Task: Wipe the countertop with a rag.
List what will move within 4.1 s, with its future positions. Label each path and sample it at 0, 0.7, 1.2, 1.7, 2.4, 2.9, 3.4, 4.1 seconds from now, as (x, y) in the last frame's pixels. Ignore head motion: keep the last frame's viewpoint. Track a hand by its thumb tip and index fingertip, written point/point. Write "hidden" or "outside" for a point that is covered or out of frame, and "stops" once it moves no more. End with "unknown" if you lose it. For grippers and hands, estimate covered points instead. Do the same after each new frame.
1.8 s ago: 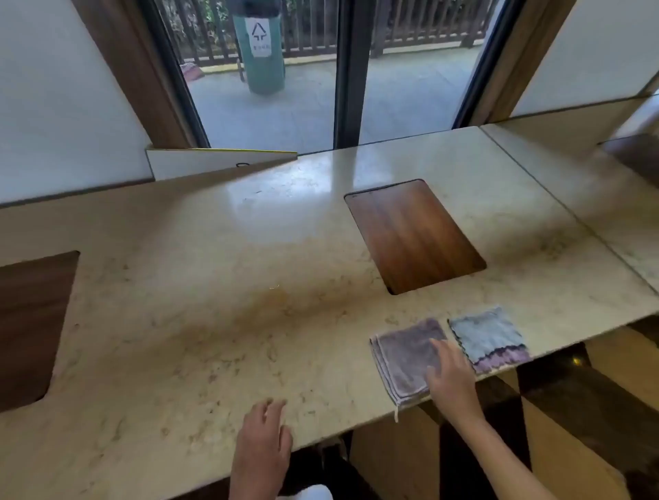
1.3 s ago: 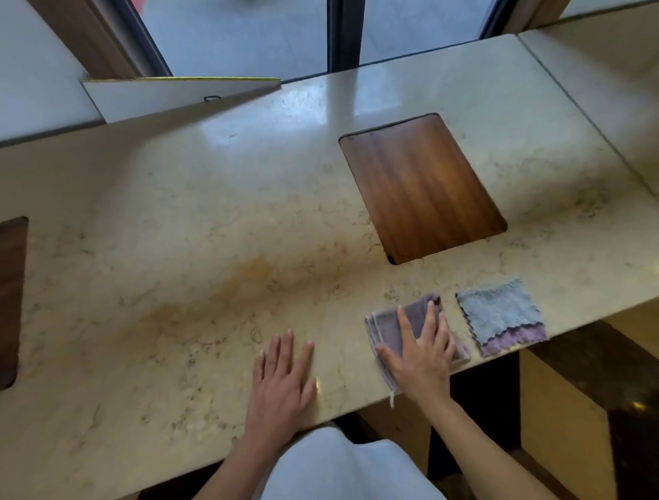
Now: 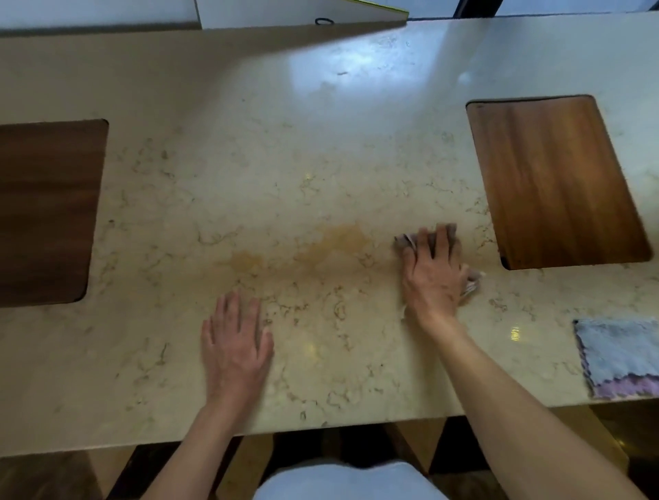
gray-purple rag with hanging loop: (437, 260) (387, 219) (398, 211) (354, 280) (365, 272) (258, 367) (248, 339) (209, 318)
left hand: (264, 328)/(250, 298) (267, 329)/(252, 294) (267, 328)/(252, 294) (256, 328)/(248, 298) (192, 316)/(173, 289) (192, 321)/(175, 294) (171, 261)/(165, 231) (143, 255)/(136, 225)
right hand: (410, 247)/(424, 229) (364, 214)/(371, 193) (380, 213)/(383, 194) (341, 300)/(330, 275) (352, 289)/(348, 259) (243, 386)/(240, 354) (228, 353)/(236, 316) (194, 335)/(188, 310)

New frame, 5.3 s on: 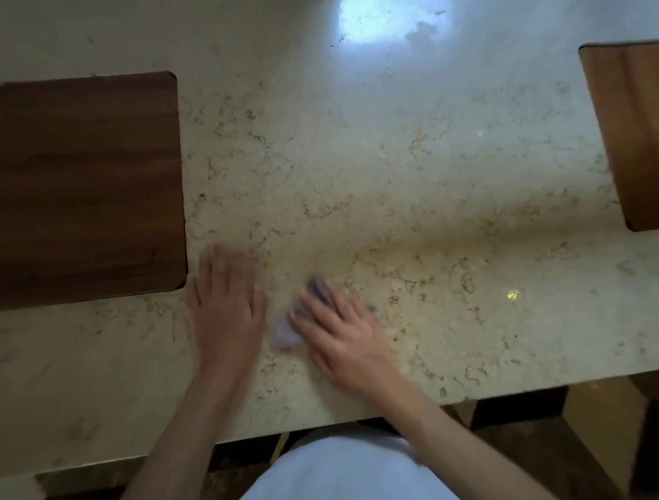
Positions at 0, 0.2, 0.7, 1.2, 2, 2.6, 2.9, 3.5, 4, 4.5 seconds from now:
gray-purple rag with hanging loop: (321, 315) (431, 275) (388, 363) (388, 319) (606, 293) (612, 318) (577, 201) (557, 205) (584, 242) (601, 320)
left hand: (253, 287)/(235, 256) (274, 325)/(257, 287) (262, 322)/(250, 290) (304, 294)/(278, 269) (401, 308)/(382, 271) (473, 314)/(458, 274) (492, 348)/(488, 310) (413, 350)/(402, 310) (390, 340)/(383, 299) (436, 299)/(419, 262)
right hand: (309, 337)/(295, 308) (410, 282)/(413, 253) (375, 379)/(357, 354) (351, 331)/(339, 308) (532, 307)/(525, 275) (542, 336)/(538, 301) (506, 203)/(506, 182) (500, 208)/(510, 177) (535, 243)/(541, 219) (554, 326)/(552, 298)

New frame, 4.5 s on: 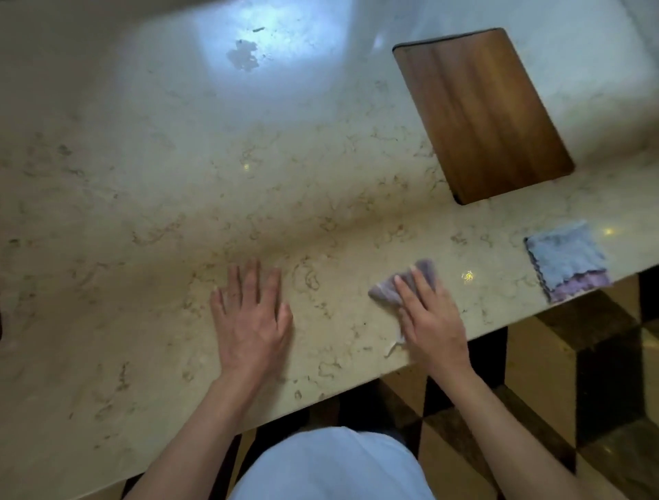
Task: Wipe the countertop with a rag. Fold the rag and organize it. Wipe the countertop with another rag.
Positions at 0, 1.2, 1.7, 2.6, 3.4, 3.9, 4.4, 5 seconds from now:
gray-purple rag with hanging loop: (412, 293) (393, 315) (419, 325) (481, 289) (486, 282) stops
light blue and purple scalloped rag: (567, 263) (567, 263) (567, 263) (567, 263) (552, 263) (549, 222) (413, 307) (392, 298)
left hand: (282, 302)/(268, 268) (382, 309)/(378, 319) (397, 300)/(394, 315) (468, 259)/(467, 265) (547, 232)/(535, 229) (529, 221)/(530, 218) (374, 300)/(376, 304) (323, 279)/(311, 277)
right hand: (399, 305)/(398, 279) (406, 290)/(397, 272) (434, 295)/(408, 306) (517, 257)/(530, 264) (582, 229)/(580, 221) (600, 198)/(596, 191) (448, 268)/(440, 270) (374, 308)/(368, 273)

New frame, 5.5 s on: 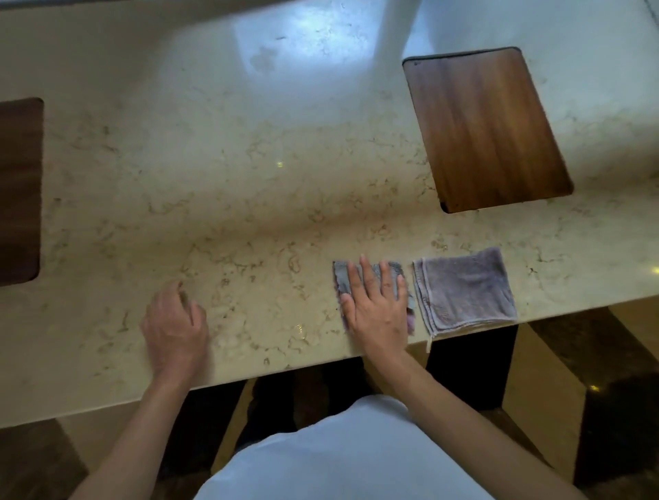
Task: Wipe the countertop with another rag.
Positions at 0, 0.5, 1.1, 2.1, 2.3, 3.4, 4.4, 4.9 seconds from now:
light blue and purple scalloped rag: (372, 297) (331, 318) (325, 304) (142, 347) (127, 238) (204, 268) (260, 338) (278, 265)
left hand: (192, 304)/(178, 287) (166, 313)/(157, 283) (128, 316)/(118, 287) (61, 320)/(44, 291) (77, 330)/(54, 309) (142, 281)/(121, 256) (157, 278)/(132, 255) (222, 280)/(201, 257)
right hand: (349, 293)/(358, 262) (309, 319)/(316, 287) (300, 305)/(310, 273) (96, 384)/(85, 374) (108, 254)/(94, 240) (189, 288)/(164, 277) (243, 365)/(213, 356) (258, 287)/(238, 266)

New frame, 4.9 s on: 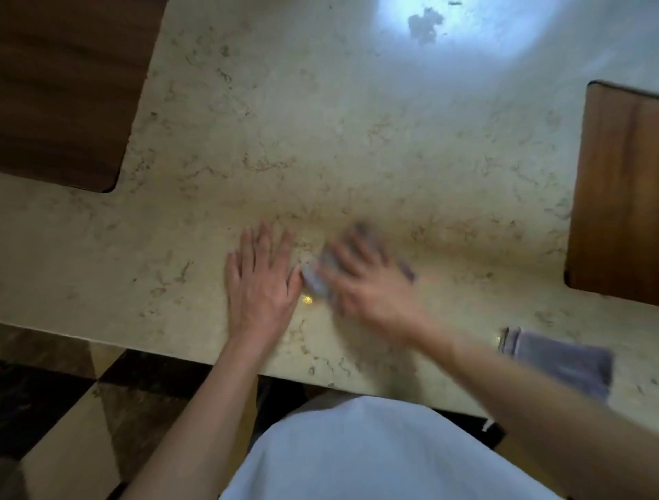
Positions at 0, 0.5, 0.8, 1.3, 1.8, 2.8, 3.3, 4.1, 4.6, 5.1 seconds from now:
light blue and purple scalloped rag: (355, 270) (428, 177) (360, 357) (390, 352) (459, 281) (515, 237) (235, 223) (324, 233) (277, 274) (442, 303)
left hand: (295, 266)/(280, 232) (297, 266)/(280, 230) (297, 266)/(280, 228) (305, 262)/(286, 230) (386, 268)/(364, 230) (297, 248)/(273, 217) (197, 251)/(186, 221) (243, 288)/(236, 254) (234, 273)/(227, 242) (289, 300)/(283, 259)
right hand: (331, 291)/(317, 258) (401, 177)/(398, 148) (351, 391)/(324, 372) (382, 382)/(353, 360) (445, 303)/(421, 278) (495, 243)/(521, 218) (219, 241)/(212, 217) (314, 248)/(303, 226) (262, 291)/(261, 259) (425, 314)/(444, 273)

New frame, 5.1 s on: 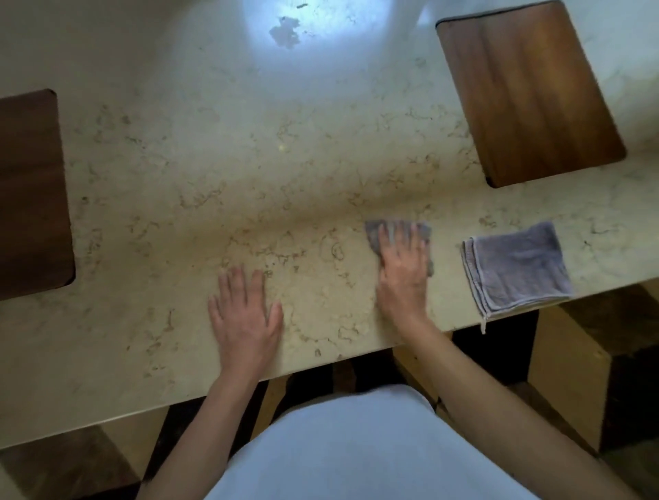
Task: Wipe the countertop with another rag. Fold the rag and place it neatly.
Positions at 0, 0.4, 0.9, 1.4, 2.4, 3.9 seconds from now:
light blue and purple scalloped rag: (399, 246) (448, 229) (368, 303) (379, 310) (512, 254) (623, 246)
left hand: (272, 303)/(252, 271) (320, 262)/(307, 232) (331, 255)/(319, 224) (363, 309)/(352, 309) (487, 245)/(482, 239) (557, 242)/(547, 220)
right hand: (391, 262)/(389, 221) (441, 246)/(441, 208) (367, 327)/(346, 305) (398, 271)/(384, 264) (548, 229)/(534, 232) (628, 237)/(624, 214)

